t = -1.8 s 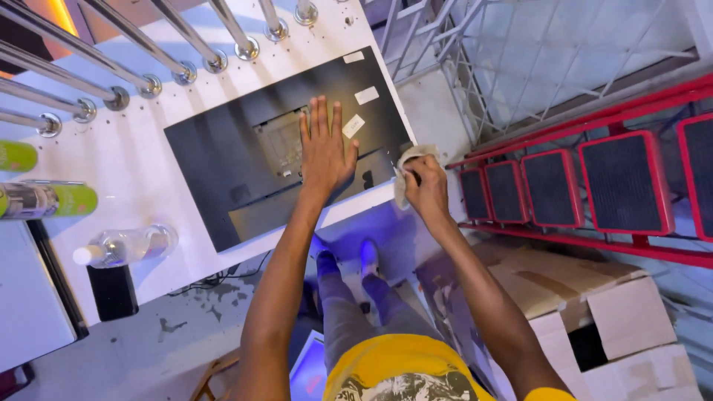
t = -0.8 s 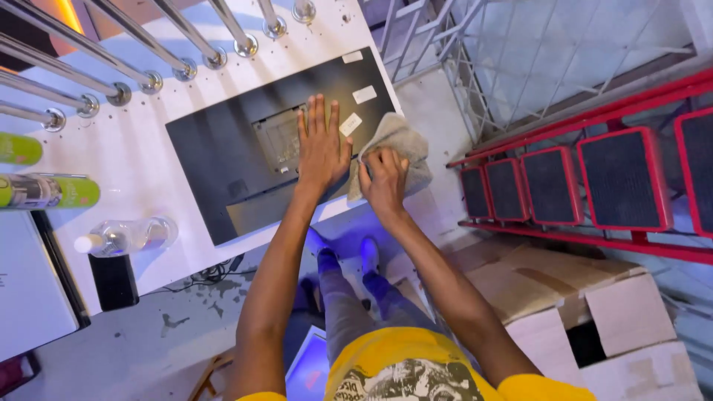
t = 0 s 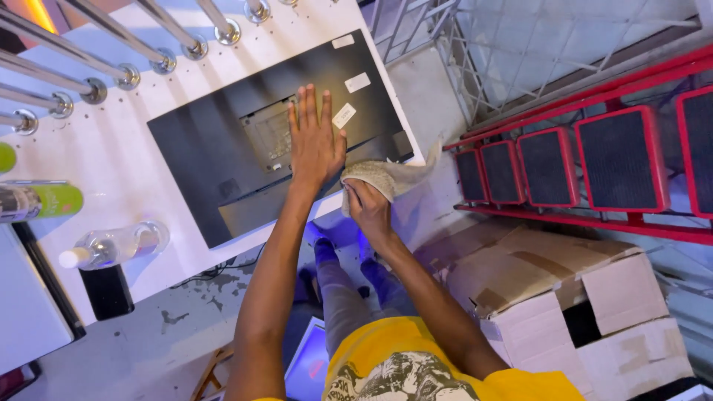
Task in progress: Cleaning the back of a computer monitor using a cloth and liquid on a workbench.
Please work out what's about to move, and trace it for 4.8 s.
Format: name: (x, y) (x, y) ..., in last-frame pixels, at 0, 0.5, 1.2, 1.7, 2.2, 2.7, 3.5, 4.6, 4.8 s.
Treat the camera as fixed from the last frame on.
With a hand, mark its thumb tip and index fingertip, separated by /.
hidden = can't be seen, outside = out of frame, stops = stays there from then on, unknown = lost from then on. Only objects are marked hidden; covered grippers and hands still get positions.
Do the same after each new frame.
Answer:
beige cleaning cloth: (384, 178) (391, 165) (383, 174) (379, 177) (379, 174) (388, 173) (397, 169) (420, 160) (418, 160)
right hand: (345, 187)/(343, 182) (384, 158)/(387, 153) (390, 165)/(394, 163) (389, 168)/(396, 168) (387, 164)/(397, 166) (384, 165)/(393, 160) (387, 164)/(387, 159) (406, 166)/(393, 164) (402, 164)/(389, 162)

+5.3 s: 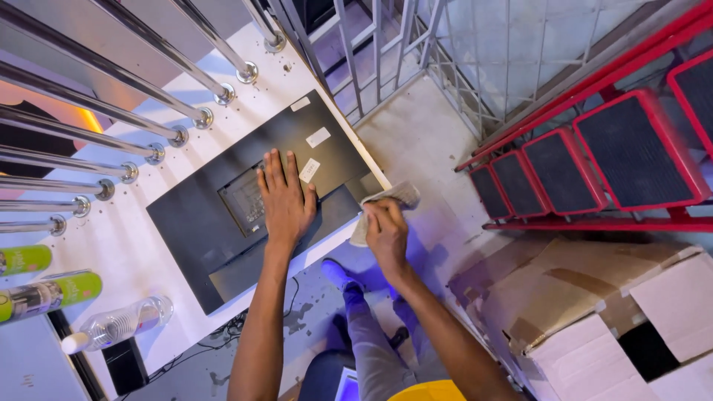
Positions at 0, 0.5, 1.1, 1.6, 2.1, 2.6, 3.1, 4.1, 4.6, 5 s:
beige cleaning cloth: (382, 207) (369, 217) (363, 216) (362, 217) (378, 209) (448, 215) (436, 213) (356, 210) (397, 221) (383, 201)
right hand: (370, 210)/(365, 208) (373, 215)/(362, 208) (358, 214)/(358, 206) (363, 212)/(361, 208) (398, 197)/(396, 187) (453, 222)/(464, 209) (431, 216)/(439, 210) (356, 211)/(371, 201) (409, 225)/(416, 218) (381, 210)/(388, 204)

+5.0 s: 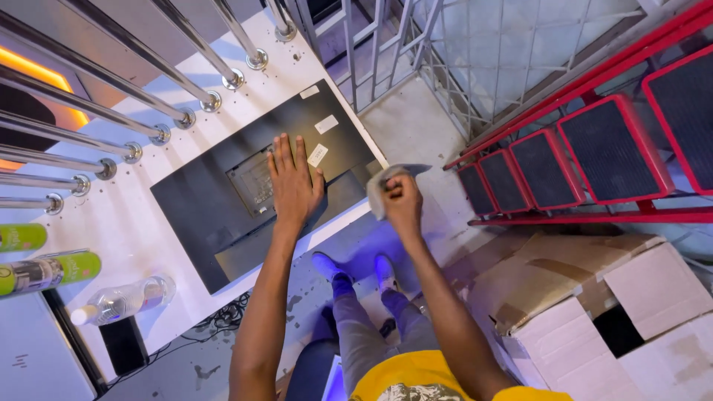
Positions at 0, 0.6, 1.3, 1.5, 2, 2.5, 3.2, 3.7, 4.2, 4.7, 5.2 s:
beige cleaning cloth: (385, 184) (369, 183) (367, 187) (368, 193) (410, 206) (356, 187) (356, 207) (348, 190) (349, 205) (350, 184) (379, 188)
right hand: (383, 192)/(390, 186) (376, 183)/(376, 179) (372, 180)/(377, 171) (372, 180)/(372, 168) (423, 211)/(427, 217) (374, 176)/(373, 171) (374, 201)/(374, 201) (355, 174)/(356, 173) (362, 186)/(367, 200) (363, 168)/(363, 164) (403, 155)/(403, 153)

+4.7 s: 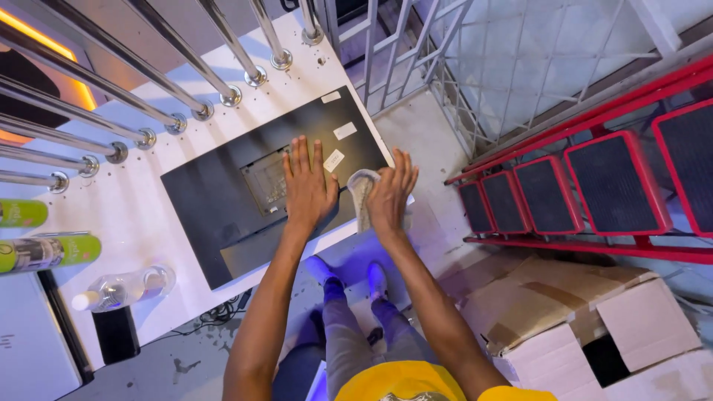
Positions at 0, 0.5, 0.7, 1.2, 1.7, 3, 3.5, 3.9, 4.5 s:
beige cleaning cloth: (364, 194) (391, 201) (454, 185) (421, 218) (389, 203) (384, 203) (384, 205) (386, 209) (390, 207)
right hand: (379, 179)/(379, 176) (418, 171)/(419, 168) (481, 192)/(471, 182) (437, 222)/(430, 208) (407, 193)/(397, 193) (391, 202)/(383, 198) (385, 204)/(379, 200) (388, 207)/(379, 202) (388, 205)/(383, 204)

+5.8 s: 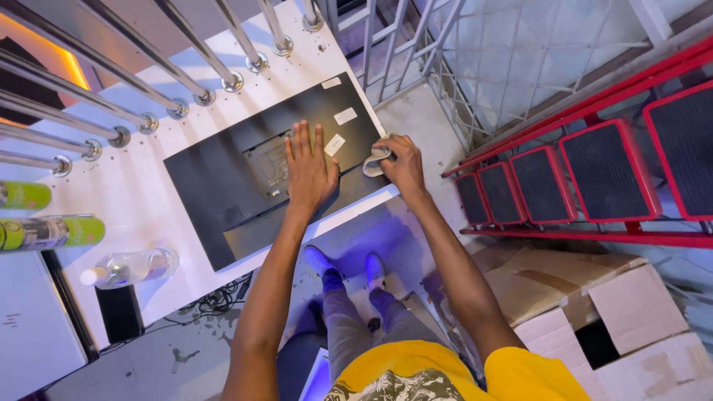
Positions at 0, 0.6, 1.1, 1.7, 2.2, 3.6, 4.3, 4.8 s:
beige cleaning cloth: (378, 160) (378, 158) (369, 133) (360, 123) (354, 73) (437, 141) (340, 205) (211, 250)
left hand: (336, 161)/(319, 126) (337, 160)/(321, 126) (336, 160)/(320, 127) (337, 163)/(322, 129) (337, 164)/(320, 130) (294, 159)/(296, 139) (230, 324)/(232, 314) (184, 315)/(187, 306)
right hand: (384, 159)/(373, 148) (381, 156)/(368, 146) (364, 159)/(353, 139) (363, 128)/(350, 113) (362, 104)/(349, 91) (456, 131)/(451, 116) (324, 215)/(313, 212) (202, 269)/(189, 265)

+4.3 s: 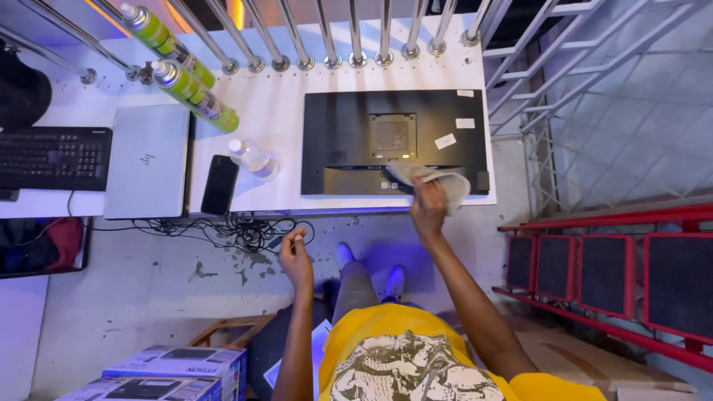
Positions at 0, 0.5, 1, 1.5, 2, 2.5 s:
beige cleaning cloth: (435, 183) (319, 170) (310, 168) (350, 127) (415, 129) (401, 180)
left hand: (298, 237)/(302, 231) (270, 211)/(275, 206) (271, 199)/(280, 196) (322, 169)/(305, 143) (325, 160)/(309, 140) (328, 162)/(309, 141)
right hand: (416, 186)/(410, 178) (304, 181)/(298, 172) (299, 179)/(290, 167) (344, 103)/(355, 93) (415, 132)/(425, 111) (415, 180)/(412, 183)

